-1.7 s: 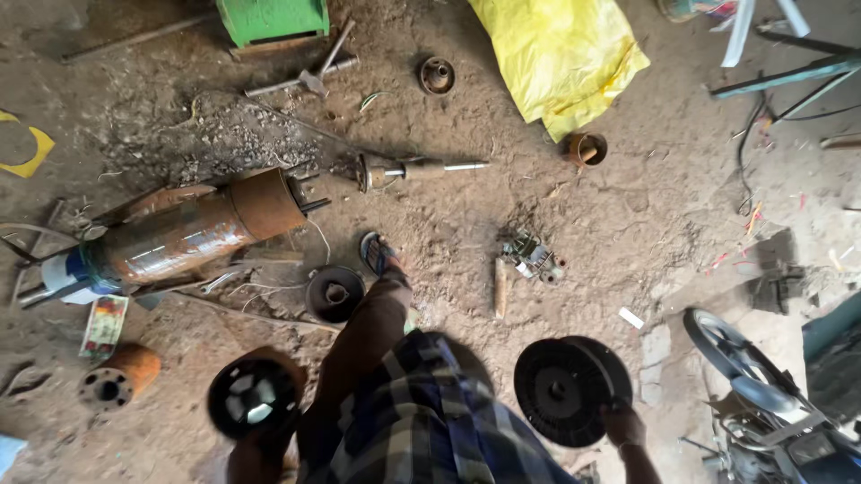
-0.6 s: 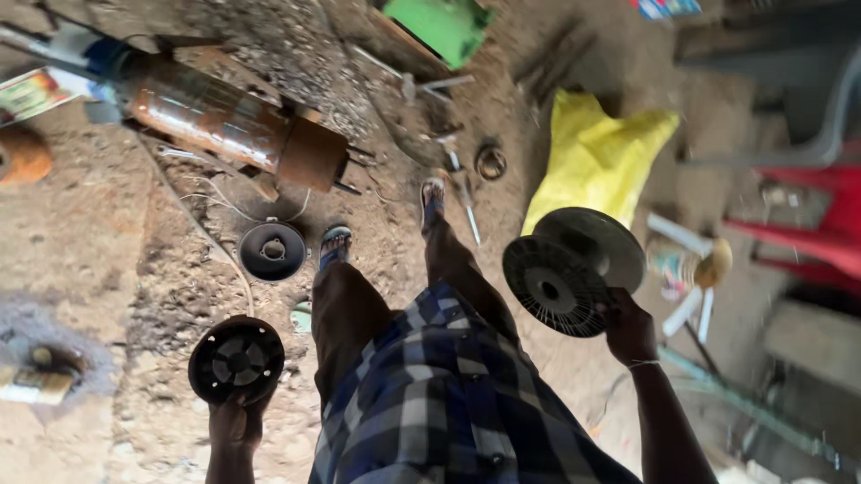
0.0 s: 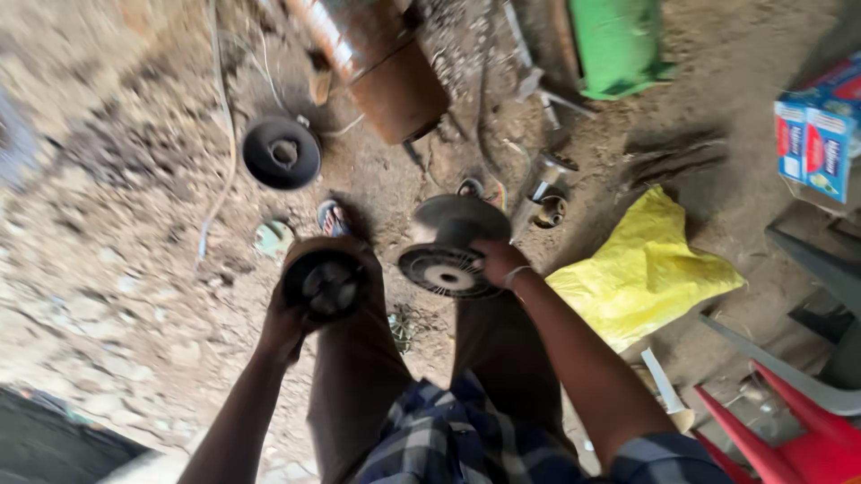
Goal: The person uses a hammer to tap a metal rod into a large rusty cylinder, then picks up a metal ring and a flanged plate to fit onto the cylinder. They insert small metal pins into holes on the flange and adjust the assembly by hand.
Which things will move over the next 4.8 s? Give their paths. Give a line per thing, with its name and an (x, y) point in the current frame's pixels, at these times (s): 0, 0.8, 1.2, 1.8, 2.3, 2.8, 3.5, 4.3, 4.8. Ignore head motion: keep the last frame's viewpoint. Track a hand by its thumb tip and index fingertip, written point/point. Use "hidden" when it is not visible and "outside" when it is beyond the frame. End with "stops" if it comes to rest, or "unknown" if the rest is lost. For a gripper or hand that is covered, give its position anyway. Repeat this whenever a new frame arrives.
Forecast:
black plastic wire spool: (453, 250) (420, 269) (413, 255) (413, 255) (408, 245) (451, 268) (404, 269) hidden hidden
rusty cup-shaped end housing: (327, 277) (406, 168) (377, 147) stops
dark segmented round bearing plate: (328, 286) (410, 173) (383, 145) (383, 145) (379, 152) (383, 143) (371, 162) (424, 184) (454, 163)
left hand: (315, 303)/(311, 272) (399, 190)/(383, 164) (340, 345)/(333, 327) (337, 364)/(336, 352) (401, 233)/(399, 217) (463, 268)/(461, 274) (340, 141)/(337, 129) (405, 170)/(408, 132) (430, 133)/(435, 111)
right hand: (475, 262)/(469, 245) (439, 277)/(433, 260) (434, 324)/(430, 310) (424, 298)/(430, 293) (401, 177)/(395, 137) (405, 163)/(401, 126) (389, 182)/(387, 138) (428, 197)/(427, 122) (480, 198)/(484, 116)

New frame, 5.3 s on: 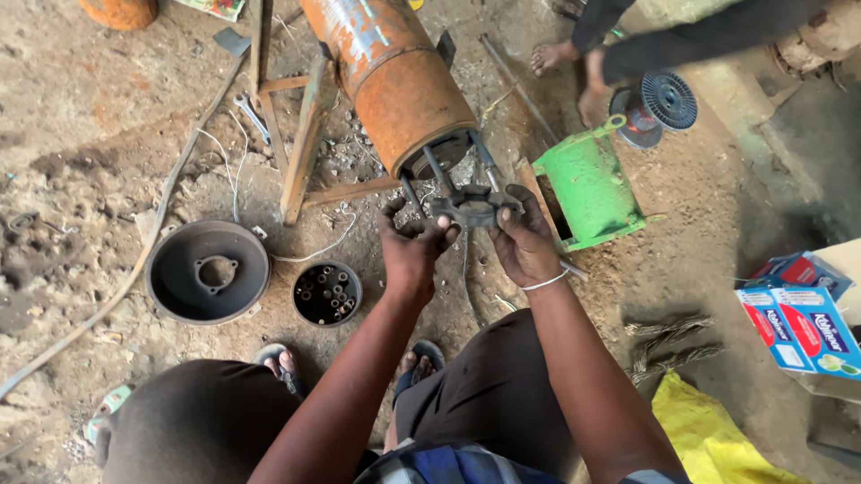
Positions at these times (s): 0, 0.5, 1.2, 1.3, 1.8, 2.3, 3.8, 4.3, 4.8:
dark segmented round bearing plate: (475, 207) (459, 204) (473, 195) (475, 195) (465, 187) (441, 190) (422, 188) stops
large rusty cylinder: (390, 78) (390, 78) (390, 78) (390, 78) (390, 78) (390, 78) (344, 101) (355, 86) (373, 87)
left hand: (440, 221)/(407, 202) (440, 216)/(441, 203) (433, 206)/(438, 202) (432, 207)/(436, 203) (430, 203)/(437, 192) (381, 187)/(427, 173) (345, 178)/(405, 164) (355, 173)/(406, 162) (348, 164)/(383, 155)
right hand: (506, 214)/(510, 190) (502, 198)/(502, 192) (486, 203)/(493, 193) (486, 200)/(489, 189) (487, 182)/(481, 173) (496, 171)/(468, 176) (431, 131)/(426, 143) (439, 144)/(435, 147) (452, 155)/(448, 142)

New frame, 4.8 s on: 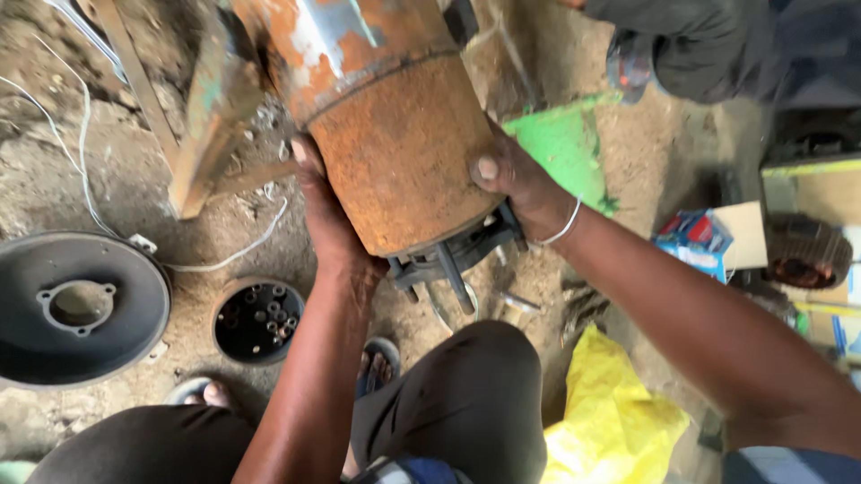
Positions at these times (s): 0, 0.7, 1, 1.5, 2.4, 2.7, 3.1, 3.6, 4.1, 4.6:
dark segmented round bearing plate: (455, 255) (446, 250) hidden hidden hidden hidden (449, 311) (449, 311) (426, 227) (510, 312)
large rusty cylinder: (383, 114) (373, 135) (330, 104) (264, 32) outside outside (373, 140) (403, 147) (660, 327) (660, 327)
left hand: (293, 158)/(346, 118) (302, 150)/(349, 126) (308, 162)/(345, 148) (333, 203)/(377, 191) (262, 249)/(292, 235) (263, 243)/(292, 242) (188, 309)/(209, 296) (114, 283)/(145, 261) (354, 340)/(352, 286) (394, 294)/(429, 262)
right hand: (479, 176)/(452, 109) (486, 171)/(446, 127) (503, 184)/(466, 155) (411, 216)/(425, 163) (403, 239)/(387, 201) (428, 221)/(398, 180) (483, 208)/(452, 195) (435, 206)/(422, 186) (425, 197)/(415, 172) (425, 237)/(411, 204)

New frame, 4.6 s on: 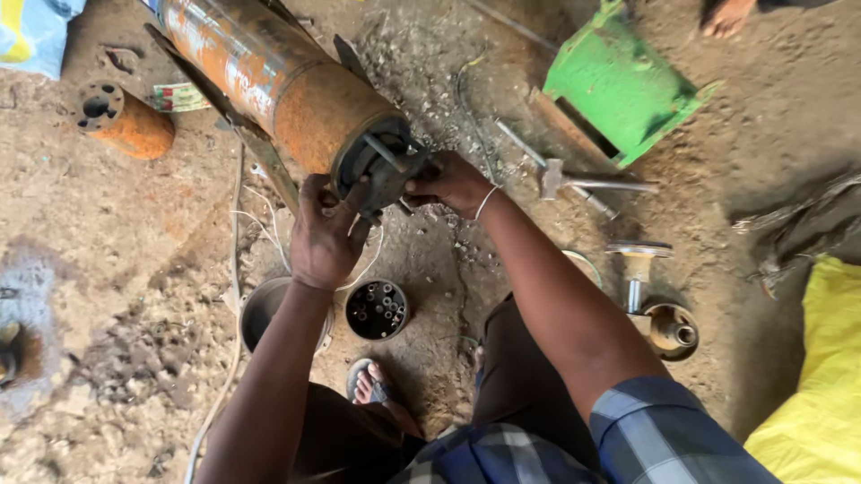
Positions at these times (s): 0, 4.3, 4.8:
rusty cup-shaped end housing: (377, 309) (401, 307) (401, 323)
dark segmented round bearing plate: (391, 180) (374, 177) (374, 177)
right hand: (407, 187)/(402, 173) (406, 264)/(420, 287) (414, 313)/(414, 320)

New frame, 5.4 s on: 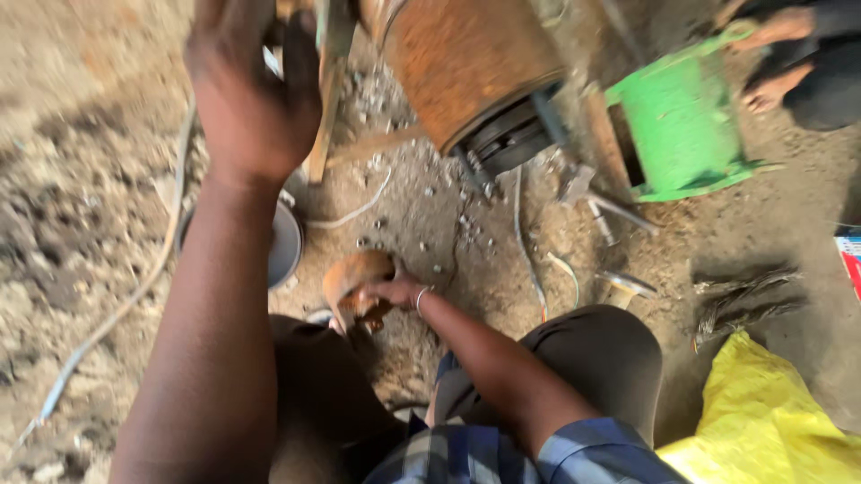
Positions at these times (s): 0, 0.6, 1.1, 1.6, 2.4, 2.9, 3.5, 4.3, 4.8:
rusty cup-shaped end housing: (359, 289) (490, 245) (511, 189) (528, 179) (524, 170) (531, 166) (526, 166) (521, 148) (534, 155)
left hand: (289, 30)/(289, 12) (418, 154)/(371, 113) (526, 243)/(418, 178) (551, 240)/(425, 177) (513, 227)/(426, 165) (516, 194)/(447, 138) (500, 178)/(494, 166) (518, 163)/(491, 145) (563, 164)/(513, 144)
right hand: (361, 294)/(389, 257) (555, 258)/(503, 220) (575, 167)/(539, 166) (591, 158)/(560, 154) (605, 167)/(557, 124) (609, 168)/(546, 130) (599, 174)/(558, 110) (588, 159)/(539, 106) (604, 154)/(526, 116)

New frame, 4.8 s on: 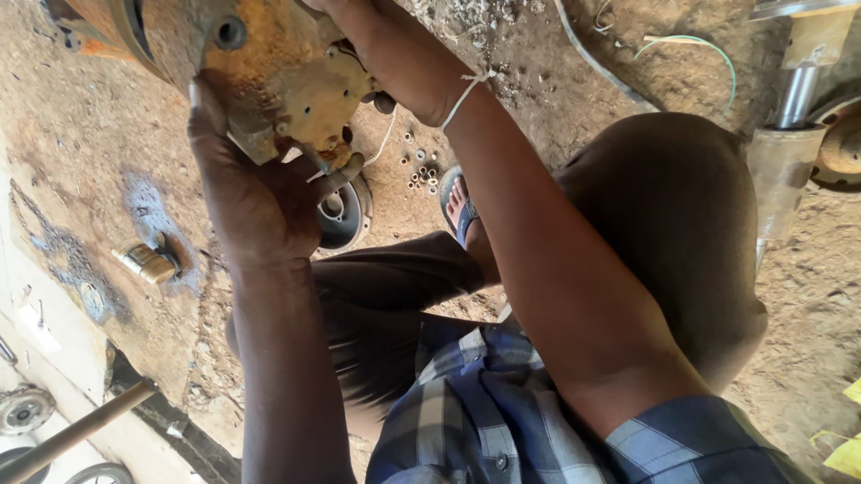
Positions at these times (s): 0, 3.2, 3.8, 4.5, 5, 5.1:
rusty cup-shaped end housing: (269, 70) (279, 104) (276, 98) (269, 105) (270, 100) (276, 100)
left hand: (191, 101)/(255, 72) (165, 114)/(222, 63) (166, 98)/(233, 59) (159, 118)/(234, 58) (156, 111)/(229, 67) (158, 109)/(229, 67)

